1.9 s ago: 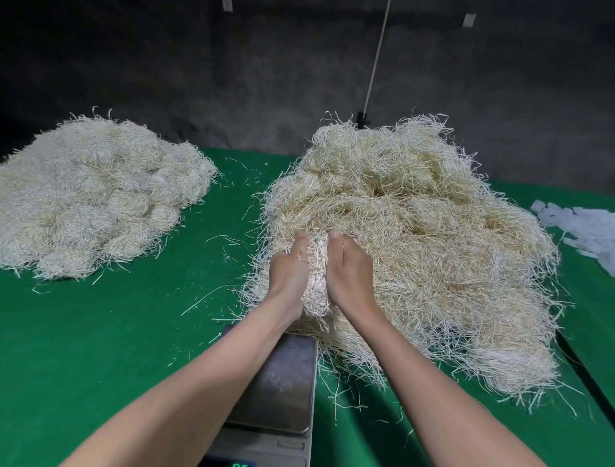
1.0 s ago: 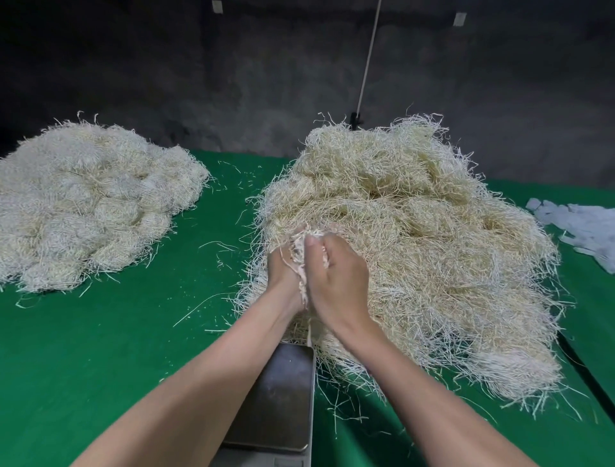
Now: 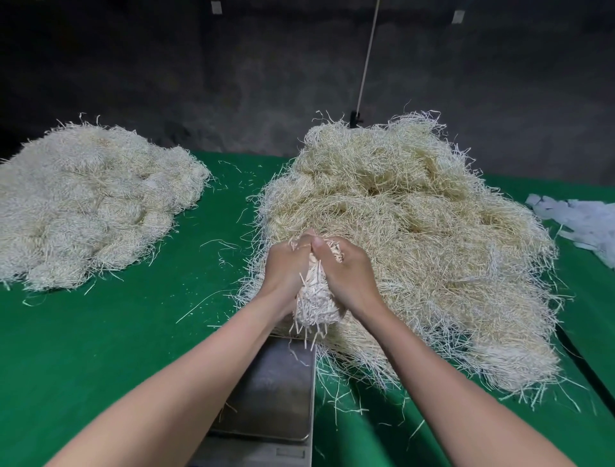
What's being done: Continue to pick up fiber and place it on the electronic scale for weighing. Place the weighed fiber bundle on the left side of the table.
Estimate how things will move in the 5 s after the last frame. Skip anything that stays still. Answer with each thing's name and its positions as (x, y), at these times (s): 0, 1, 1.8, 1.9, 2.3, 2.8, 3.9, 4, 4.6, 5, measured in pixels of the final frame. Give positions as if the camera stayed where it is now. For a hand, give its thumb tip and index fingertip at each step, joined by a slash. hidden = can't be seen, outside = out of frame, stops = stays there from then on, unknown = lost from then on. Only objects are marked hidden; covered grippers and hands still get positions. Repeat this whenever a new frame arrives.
bundle of pale fiber strands: (316, 289) (333, 269) (315, 299) (323, 284) (293, 289) (322, 272) (165, 253) (151, 247) (83, 223) (51, 211)
left hand: (313, 229)/(309, 243) (320, 226)/(334, 238) (315, 227)/(316, 245) (306, 225)/(313, 245) (273, 243)/(273, 265) (264, 230)/(276, 240) (157, 265)/(134, 255) unknown
right hand: (315, 235)/(316, 231) (345, 215)/(337, 235) (317, 253)/(325, 239) (336, 247)/(353, 245) (307, 262)/(313, 264) (322, 258)/(309, 264) (227, 299)/(235, 284) unknown

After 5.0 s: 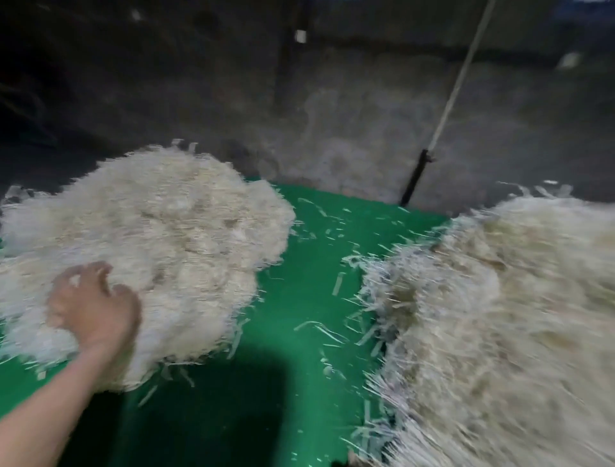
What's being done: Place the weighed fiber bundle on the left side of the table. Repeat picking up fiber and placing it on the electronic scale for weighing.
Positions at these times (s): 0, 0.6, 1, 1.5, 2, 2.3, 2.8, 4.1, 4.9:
bundle of pale fiber strands: hidden hidden hidden hidden hidden outside outside (595, 254) outside

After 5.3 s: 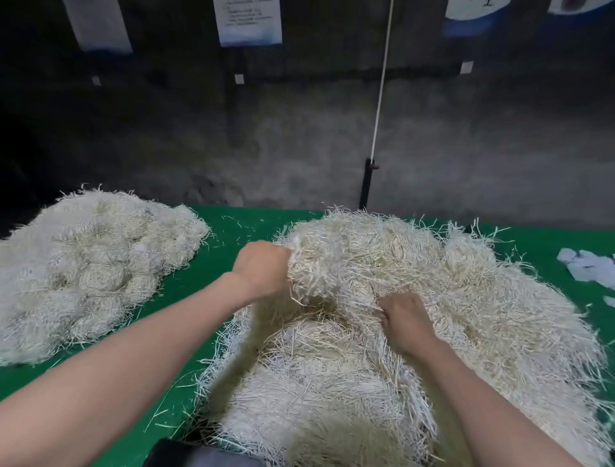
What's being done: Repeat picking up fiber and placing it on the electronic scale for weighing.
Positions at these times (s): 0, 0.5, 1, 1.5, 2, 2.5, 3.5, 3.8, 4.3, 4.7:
bundle of pale fiber strands: (309, 265) (263, 239) (298, 324) (217, 327) (220, 396) (191, 433) outside outside outside outside
left hand: (275, 274)/(280, 272) (215, 245)/(228, 240) (259, 379)/(262, 340) (165, 330)/(158, 343) (176, 383)/(179, 310) (185, 372)/(187, 364) outside/(195, 426) (152, 462)/(152, 417) outside/(215, 465) (225, 394)/(232, 405)
right hand: (390, 309)/(383, 321) (382, 329)/(371, 321) (306, 298)/(294, 317) (235, 269)/(221, 279) (197, 368)/(266, 343) (153, 445)/(188, 381) outside/(235, 445) outside/(251, 445) (234, 385)/(254, 382) (236, 299)/(226, 312)

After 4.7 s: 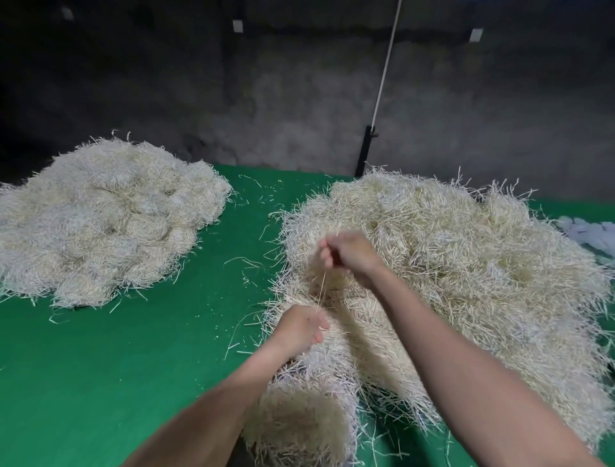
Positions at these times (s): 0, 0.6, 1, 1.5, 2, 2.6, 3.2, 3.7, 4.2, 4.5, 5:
bundle of pale fiber strands: (303, 414) (303, 414) (303, 414) (303, 414) (303, 414) (291, 410) (299, 357) (331, 360) (349, 320) (312, 319) (328, 350)
left hand: (316, 323)/(327, 331) (297, 294)/(303, 287) (265, 309)/(272, 307) (246, 336)/(253, 336) (243, 343)/(251, 343) (279, 389)/(267, 365) (296, 299)/(310, 319) (322, 292)/(328, 316) (308, 310)/(304, 300) (299, 309)/(313, 301) (306, 320)/(315, 315)
right hand: (329, 241)/(320, 253) (387, 248)/(389, 253) (416, 219)/(439, 230) (397, 324)/(387, 332) (387, 364)/(379, 371) (300, 432)/(307, 365) (302, 316)/(296, 327) (338, 309)/(341, 310) (395, 286)/(386, 306) (329, 320)/(323, 318) (347, 309)/(348, 316)

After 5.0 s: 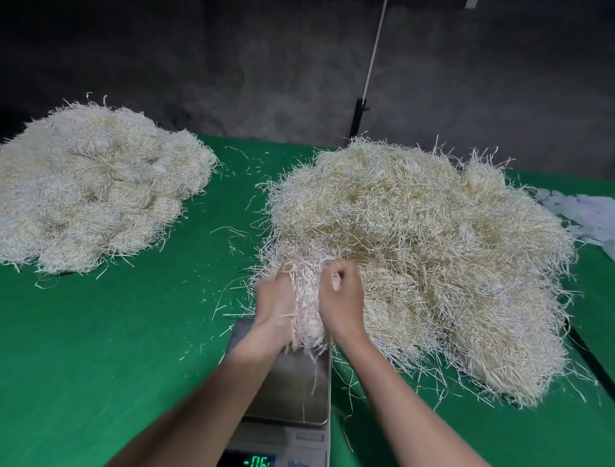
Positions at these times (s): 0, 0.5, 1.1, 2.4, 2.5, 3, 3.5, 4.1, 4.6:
bundle of pale fiber strands: (307, 302) (319, 289) (305, 274) (334, 301) (313, 284) (325, 306) (333, 293) (317, 313) (328, 300)
left hand: (286, 277)/(295, 273) (298, 238)/(303, 240) (293, 244)/(302, 261) (309, 261)/(321, 285) (299, 249)/(316, 271) (314, 271)/(320, 280) (317, 264)/(321, 274) (297, 266)/(298, 286) (297, 246)/(317, 247)
right hand: (325, 264)/(325, 271) (346, 238)/(340, 244) (318, 269)/(305, 288) (333, 266)/(327, 282) (318, 273)/(306, 284) (344, 270)/(337, 274) (364, 250)/(349, 252) (332, 273)/(321, 272) (352, 254)/(365, 258)

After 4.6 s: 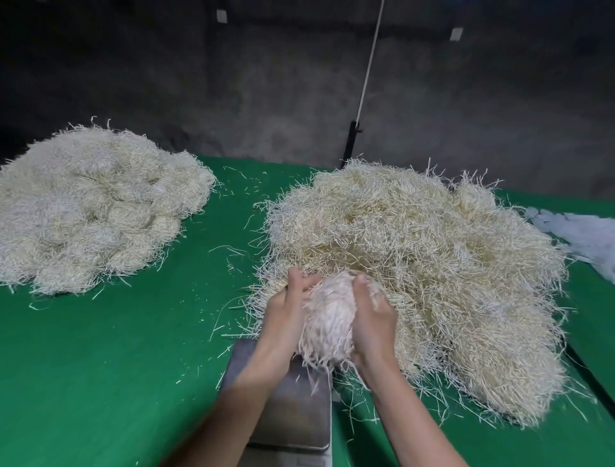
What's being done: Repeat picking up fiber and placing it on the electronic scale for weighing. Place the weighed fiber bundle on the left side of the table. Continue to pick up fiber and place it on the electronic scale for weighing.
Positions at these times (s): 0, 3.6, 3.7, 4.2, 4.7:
bundle of pale fiber strands: hidden hidden hidden (360, 232) (354, 178)
left hand: (299, 266)/(317, 266) (300, 264)/(296, 238) (347, 277)/(324, 215) (362, 235)/(339, 213) (356, 165)/(362, 165)
right hand: (352, 273)/(364, 277) (318, 324)/(322, 310) (350, 323)/(353, 308) (412, 256)/(433, 214) (407, 239)/(412, 201)

